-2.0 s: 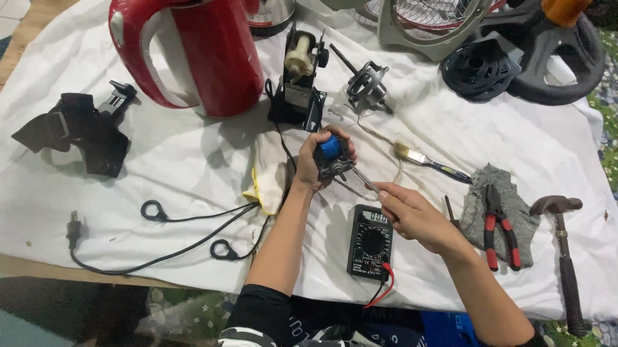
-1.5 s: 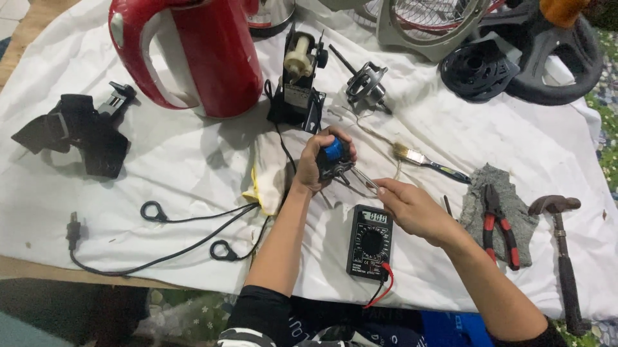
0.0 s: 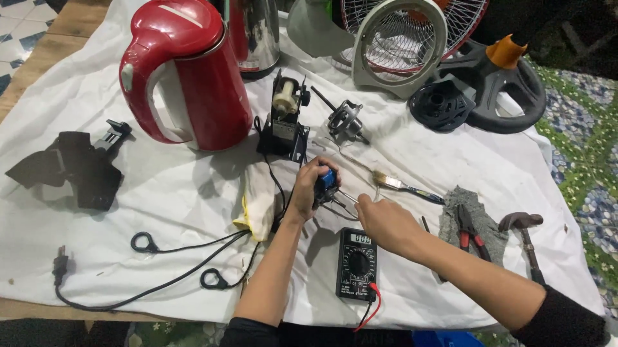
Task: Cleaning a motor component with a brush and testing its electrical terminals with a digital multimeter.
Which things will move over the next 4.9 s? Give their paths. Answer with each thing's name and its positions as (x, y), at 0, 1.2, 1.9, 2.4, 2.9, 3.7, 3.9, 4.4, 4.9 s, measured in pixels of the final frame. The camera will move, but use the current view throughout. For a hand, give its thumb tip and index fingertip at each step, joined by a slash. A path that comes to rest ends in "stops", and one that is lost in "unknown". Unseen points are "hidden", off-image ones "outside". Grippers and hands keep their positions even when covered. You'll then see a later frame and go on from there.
small motor with blue coil: (325, 185) (309, 179) (297, 179) (305, 182) (311, 183) (317, 188) (319, 187) (319, 190) (314, 184)
clear-handled tester screwdriver: (353, 200) (404, 223) (403, 240) (403, 240) (403, 240) (403, 240) (403, 240) hidden hidden
black-handled screwdriver: (427, 227) (427, 227) (427, 227) (427, 235) (321, 205) (325, 204) (326, 219) (325, 207) (322, 207)
left hand: (328, 168)/(338, 170) (302, 156)/(315, 159) (284, 159)/(301, 156) (293, 162)/(312, 161) (304, 161)/(324, 162) (317, 167)/(333, 168) (326, 176)/(337, 173) (326, 178)/(336, 178) (312, 162)/(324, 165)
right hand: (358, 208)/(368, 214) (402, 231)/(403, 220) (477, 255)/(480, 244) (462, 249)/(458, 245) (369, 220)/(365, 208) (363, 209)/(360, 229) (351, 215)/(344, 233) (352, 216)/(361, 215) (347, 207)/(357, 198)

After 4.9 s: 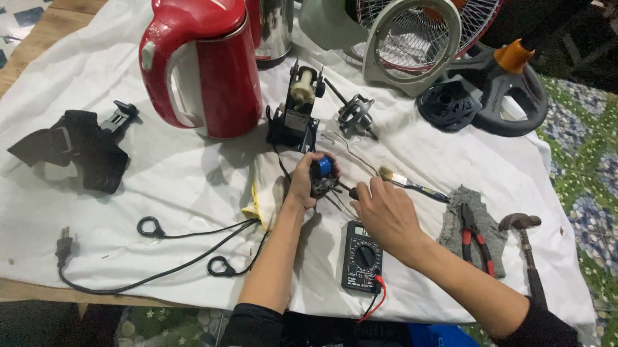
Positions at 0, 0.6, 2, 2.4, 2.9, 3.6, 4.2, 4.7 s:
black-handled screwdriver: (353, 193) (357, 189) (371, 191) (371, 191) (369, 194) (373, 188) (373, 196) (370, 194)
right hand: (356, 201)/(366, 191) (366, 196)/(362, 183) (374, 199)/(365, 185) (373, 196)/(366, 187) (375, 202)/(365, 203) (376, 200)/(362, 197) (369, 202)/(372, 200) (362, 201)/(361, 190)

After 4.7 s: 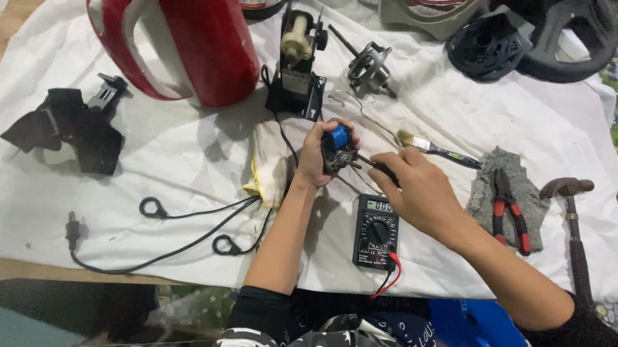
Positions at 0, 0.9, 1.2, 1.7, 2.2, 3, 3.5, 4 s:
small motor with blue coil: (338, 147) (339, 143) (336, 142) (334, 148) (340, 151) (343, 152) (367, 147) (383, 148)
clear-handled tester screwdriver: hidden (452, 194) (452, 194) (451, 194) (391, 180) (473, 198) (457, 192) (457, 192)
black-handled screwdriver: (380, 169) (440, 198) (484, 192) (452, 195) stops
left hand: (335, 123)/(350, 126) (327, 117)/(344, 122) (323, 117)/(341, 122) (328, 123)/(347, 128) (338, 125)/(360, 130) (356, 127)/(354, 133) (385, 112)/(374, 124) (380, 108)/(380, 123)
right hand: (375, 172)/(374, 159) (437, 204)/(445, 189) (481, 197)/(486, 188) (453, 210)/(457, 206) (398, 187)/(400, 178) (474, 209)/(489, 199) (431, 207)/(433, 203) (410, 272)/(409, 258)

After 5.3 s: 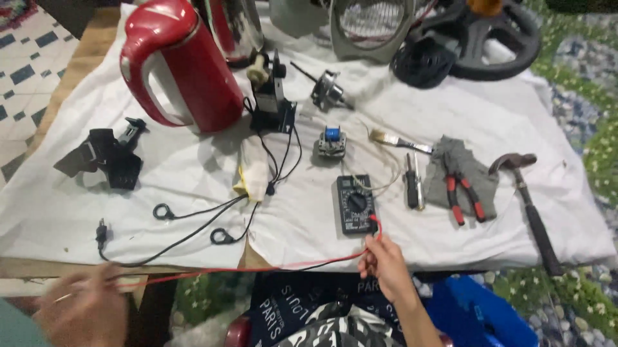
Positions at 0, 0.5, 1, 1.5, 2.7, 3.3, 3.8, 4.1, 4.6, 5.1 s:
red test probe: (108, 289) (160, 187) (404, 235) (361, 277) (364, 151) (361, 142) (351, 135) (367, 131) (362, 141) (373, 145)
black test probe: hidden hidden hidden (312, 211) (318, 140) (318, 143) (318, 143) (319, 141) (316, 142) (309, 142)
left hand: (108, 271)/(110, 272) (143, 270)/(138, 231) (342, 307)/(370, 289) (314, 213)/(335, 205) (313, 141)/(318, 139) (315, 144)/(318, 142) (316, 144)/(318, 141) (317, 142)/(320, 140) (316, 143)/(319, 140) (318, 156)/(312, 155)
right hand: (367, 239)/(368, 249) (350, 276)/(357, 283) (376, 239)/(367, 222) (333, 280)/(320, 274) (369, 154)/(367, 145) (373, 137)/(365, 134) (364, 132)/(367, 124) (379, 134)/(386, 126) (375, 140)/(372, 138) (383, 172)/(385, 155)

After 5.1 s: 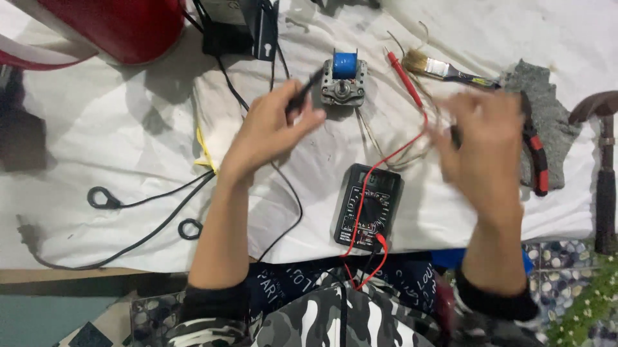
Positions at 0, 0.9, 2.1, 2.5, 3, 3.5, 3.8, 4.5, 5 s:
red test probe: (405, 78) (405, 78) (405, 78) (443, 95) (414, 85) (400, 90) (399, 85) (400, 75) (403, 75)
black test probe: (305, 91) (340, 160) (320, 78) (309, 91) (296, 97) (294, 98) (302, 96) (304, 90) (324, 86)
left hand: (321, 116)/(311, 113) (354, 195)/(336, 191) (307, 97)/(316, 81) (301, 103)/(310, 86) (291, 101)/(300, 94) (287, 102)/(297, 98) (288, 102)/(298, 96) (297, 96)/(301, 88) (312, 93)/(318, 80)
right hand: (421, 136)/(430, 111) (368, 208)/(375, 211) (424, 103)/(414, 90) (434, 95)/(430, 88) (414, 75)/(401, 87) (388, 85)/(395, 86) (384, 80)/(388, 78) (392, 71)/(394, 67) (399, 72)/(398, 70)

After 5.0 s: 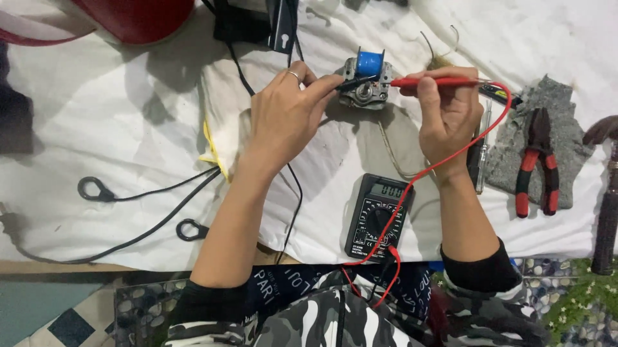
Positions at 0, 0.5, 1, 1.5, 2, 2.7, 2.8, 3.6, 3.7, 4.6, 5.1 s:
red test probe: (430, 82) (417, 82) (427, 84) (423, 84) (425, 83) (412, 102) (407, 106) (398, 107) (398, 107) (404, 108) (405, 107)
black test probe: (345, 86) (337, 83) (340, 85) (345, 82) (343, 79) (321, 103) (321, 102) (320, 103) (321, 104) (317, 98) (318, 91)
left hand: (331, 92)/(339, 79) (324, 90)/(331, 85) (327, 92)/(335, 85) (329, 86)/(341, 75) (327, 81)/(341, 75) (308, 104)/(312, 102) (308, 104)/(311, 103) (305, 105)/(310, 104) (306, 105)/(311, 104) (302, 100)/(306, 98) (303, 90)/(309, 92)
right hand: (429, 79)/(427, 76) (418, 80)/(420, 77) (423, 77)/(423, 77) (421, 79)/(419, 77) (421, 78)/(421, 77) (403, 98)/(406, 97) (396, 103)/(399, 101) (391, 102)/(391, 102) (388, 104)/(392, 101) (395, 107)/(400, 104) (396, 107)/(401, 103)

